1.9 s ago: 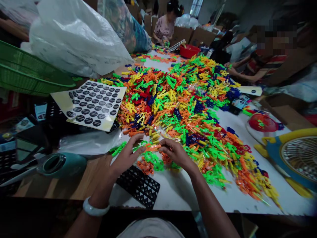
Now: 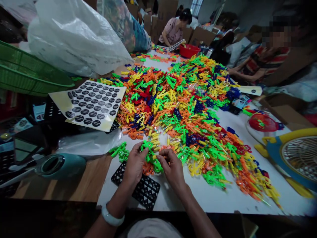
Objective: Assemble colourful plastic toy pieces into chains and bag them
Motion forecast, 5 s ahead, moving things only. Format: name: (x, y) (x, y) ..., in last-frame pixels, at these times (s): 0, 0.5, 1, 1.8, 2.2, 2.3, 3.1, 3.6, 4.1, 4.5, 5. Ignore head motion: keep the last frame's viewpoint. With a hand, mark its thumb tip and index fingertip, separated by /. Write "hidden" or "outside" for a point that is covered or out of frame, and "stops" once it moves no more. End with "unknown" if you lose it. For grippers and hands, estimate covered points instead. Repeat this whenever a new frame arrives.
green plastic toy: hidden hidden hidden hidden (148, 152) (148, 151) (142, 149) (149, 154) (151, 152) (160, 156) hidden
green plastic toy: (156, 165) (156, 165) (156, 165) (156, 165) (156, 165) (156, 165) (156, 165) (156, 165) (156, 165) (156, 165) (152, 155)
yellow toy stick: hidden hidden hidden hidden hidden hidden (162, 144) (158, 155) (159, 153) (165, 156) hidden
left hand: (151, 147)/(146, 142) (150, 148)/(143, 144) (150, 150)/(146, 145) (154, 150)/(151, 147) (145, 148)/(146, 142) (146, 146)/(148, 140) (146, 144)/(144, 146) (151, 151)/(149, 151) (152, 152)/(149, 150) (155, 154)/(153, 151) (162, 167)/(165, 161)
right hand: (158, 156)/(159, 157) (159, 158)/(159, 158) (161, 156)/(162, 159) (160, 154)/(162, 160) (190, 143)/(189, 139) (172, 144)/(168, 141) (161, 148)/(162, 146) (161, 158)/(161, 156) (162, 156)/(164, 154) (175, 154)/(173, 154) (159, 146)/(155, 145)

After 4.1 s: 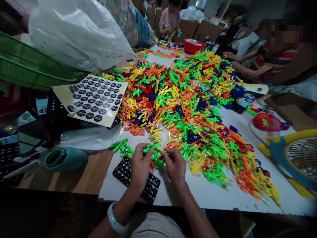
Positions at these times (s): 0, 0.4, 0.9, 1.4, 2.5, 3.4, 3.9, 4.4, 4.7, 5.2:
black perforated plastic tray: (136, 179) (136, 179) (136, 179) (136, 179) (136, 179) (141, 175) (142, 174) (143, 177) stops
green plastic toy: (152, 149) (161, 153) hidden hidden hidden hidden hidden hidden hidden hidden
green plastic toy: (158, 161) (158, 161) (154, 151) (151, 143) (170, 139) hidden hidden hidden hidden hidden
orange plastic toy: (149, 164) (149, 164) (149, 164) (149, 164) (149, 164) (140, 138) (149, 149) (151, 149) (150, 149) hidden
green plastic toy: (119, 145) (119, 145) (119, 145) (119, 145) (119, 145) (119, 145) (119, 145) (119, 145) (119, 145) (126, 144)
yellow toy stick: hidden hidden (156, 142) (165, 146) (175, 143) hidden hidden hidden hidden hidden
yellow toy stick: hidden hidden hidden hidden hidden (162, 136) (154, 156) (155, 155) (153, 153) hidden
left hand: (153, 148)/(150, 147) (156, 150)/(154, 147) (162, 163)/(165, 157) (148, 143)/(151, 145) (156, 152)/(156, 148) (143, 140)/(141, 136) (148, 146)/(146, 144) (149, 148)/(147, 147) (149, 148)/(146, 147) (129, 150)/(126, 144)
right hand: (163, 153)/(165, 151) (176, 151)/(174, 151) (160, 143)/(156, 142) (164, 149)/(164, 147) (181, 146)/(179, 148) (163, 141)/(161, 133) (155, 161)/(155, 163) (156, 158)/(155, 160) (154, 156)/(153, 158) (180, 140)/(175, 135)

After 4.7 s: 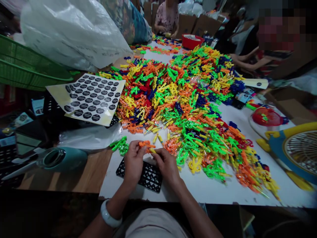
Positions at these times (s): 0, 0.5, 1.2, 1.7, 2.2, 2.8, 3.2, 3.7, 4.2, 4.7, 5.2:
black perforated plastic tray: (142, 174) (142, 174) (142, 174) (142, 174) (142, 174) (142, 174) (142, 174) (144, 174) (146, 175) (146, 175) (149, 172)
green plastic toy: (118, 143) (125, 142) (139, 145) (146, 147) (147, 148) (149, 148) hidden hidden hidden hidden hidden
green plastic toy: (123, 149) (131, 150) (149, 157) (149, 157) (149, 157) (149, 157) (154, 155) (147, 149) (149, 150) (148, 150) hidden
yellow toy stick: hidden (155, 139) (154, 147) (155, 150) (153, 153) (154, 153) hidden hidden hidden hidden hidden
yellow toy stick: hidden hidden hidden hidden (162, 141) (162, 141) (161, 140) (158, 151) (154, 151) (154, 149) hidden
left hand: (147, 146)/(144, 144) (128, 148)/(125, 143) (140, 142)/(140, 142) (147, 144)/(145, 141) (146, 145)/(144, 142) (147, 144)/(146, 141) (152, 157)/(151, 150) (151, 151)/(151, 149) (151, 152)/(152, 149) (151, 153)/(152, 150) (155, 168)/(156, 153)
right hand: (153, 153)/(152, 155) (178, 137)/(174, 132) (154, 149)/(153, 147) (156, 153)/(154, 152) (155, 156)/(155, 158) (161, 152)/(161, 158) (164, 140)/(166, 140) (160, 153)/(158, 152) (157, 154)/(154, 152) (157, 152)/(155, 151) (197, 137)/(200, 132)

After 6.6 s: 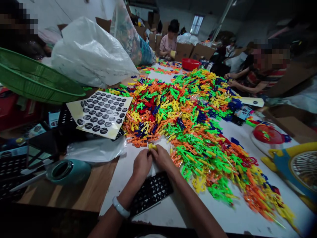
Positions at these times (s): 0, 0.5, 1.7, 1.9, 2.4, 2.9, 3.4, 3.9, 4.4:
orange plastic toy: (138, 142) (140, 143) (156, 168) (157, 170) hidden hidden hidden hidden hidden
orange plastic toy: hidden hidden hidden hidden (135, 139) (136, 157) (133, 160) (145, 162) (146, 162)
bunch of yellow toy sticks: (152, 147) (162, 149) (172, 166) (173, 165) (194, 159) (163, 165) (157, 163) (167, 167) (168, 165)
left hand: (149, 154)/(150, 154) (140, 145)/(144, 142) (152, 168)/(156, 170) (154, 171)/(156, 173) (137, 142)/(135, 137) (136, 153)/(135, 151) (136, 158)/(133, 156) (147, 161)/(144, 159) (147, 160)/(145, 159)
right hand: (152, 149)/(153, 150) (155, 150)/(159, 151) (164, 168)/(161, 166) (167, 168)/(166, 167) (185, 156)/(189, 153) (159, 167)/(155, 165) (151, 165)/(152, 163) (159, 165)/(159, 166) (159, 163)/(159, 167)

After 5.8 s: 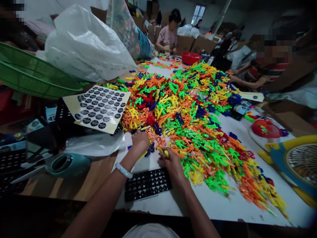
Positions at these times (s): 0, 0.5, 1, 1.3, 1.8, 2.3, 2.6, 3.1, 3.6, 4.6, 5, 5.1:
yellow plastic toy: (148, 140) (148, 149) (149, 153) (170, 145) hidden hidden hidden hidden hidden hidden hidden hidden
dark blue plastic toy: hidden (136, 137) (136, 137) (136, 137) (137, 135) (145, 150) (148, 150) (153, 148) hidden hidden hidden hidden
bunch of yellow toy sticks: (165, 153) (164, 163) (162, 161) (184, 155) (160, 157) (149, 163) (150, 162) (159, 157) hidden hidden hidden hidden
left hand: (151, 143)/(147, 138) (149, 147)/(147, 146) (150, 153)/(147, 152) (146, 145)/(146, 144) (139, 140)/(138, 137) (146, 150)/(149, 150) (149, 153)/(150, 148) (151, 150)/(153, 146) (141, 151)/(141, 144) (134, 148)/(136, 146) (136, 150)/(137, 146) (136, 150)/(136, 146)
right hand: (162, 154)/(160, 149) (157, 162)/(156, 163) (155, 162)/(157, 161) (176, 153)/(177, 151) (158, 160)/(157, 158) (149, 166)/(149, 169) (150, 165)/(150, 168) (162, 159)/(162, 162) (170, 136)/(166, 128) (163, 137)/(165, 138) (161, 138)/(163, 139) (161, 138)/(162, 138)

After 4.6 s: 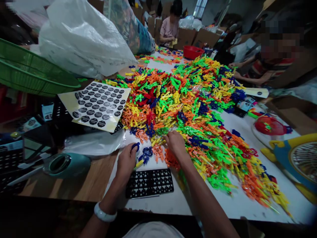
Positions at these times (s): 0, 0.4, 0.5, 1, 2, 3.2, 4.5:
dark blue plastic toy: (135, 147) (137, 147) (135, 148) (134, 148) (130, 146) (148, 154) hidden
orange plastic toy: (158, 153) (158, 153) (158, 153) (158, 153) (158, 153) (158, 153) (146, 148)
bunch of yellow toy sticks: hidden hidden hidden (164, 140) (152, 140) (163, 162) (161, 162)
left hand: (135, 147)/(136, 144) (137, 149)/(137, 145) (136, 149)/(137, 144) (136, 149)/(137, 145) (136, 146)/(134, 142) (149, 152)/(145, 149) (150, 151)/(150, 152)
right hand: (164, 135)/(166, 136) (161, 136)/(164, 137) (162, 136)/(163, 136) (165, 142)/(167, 142) (154, 144)/(152, 143) (153, 163)/(157, 164) (153, 160)/(152, 161)

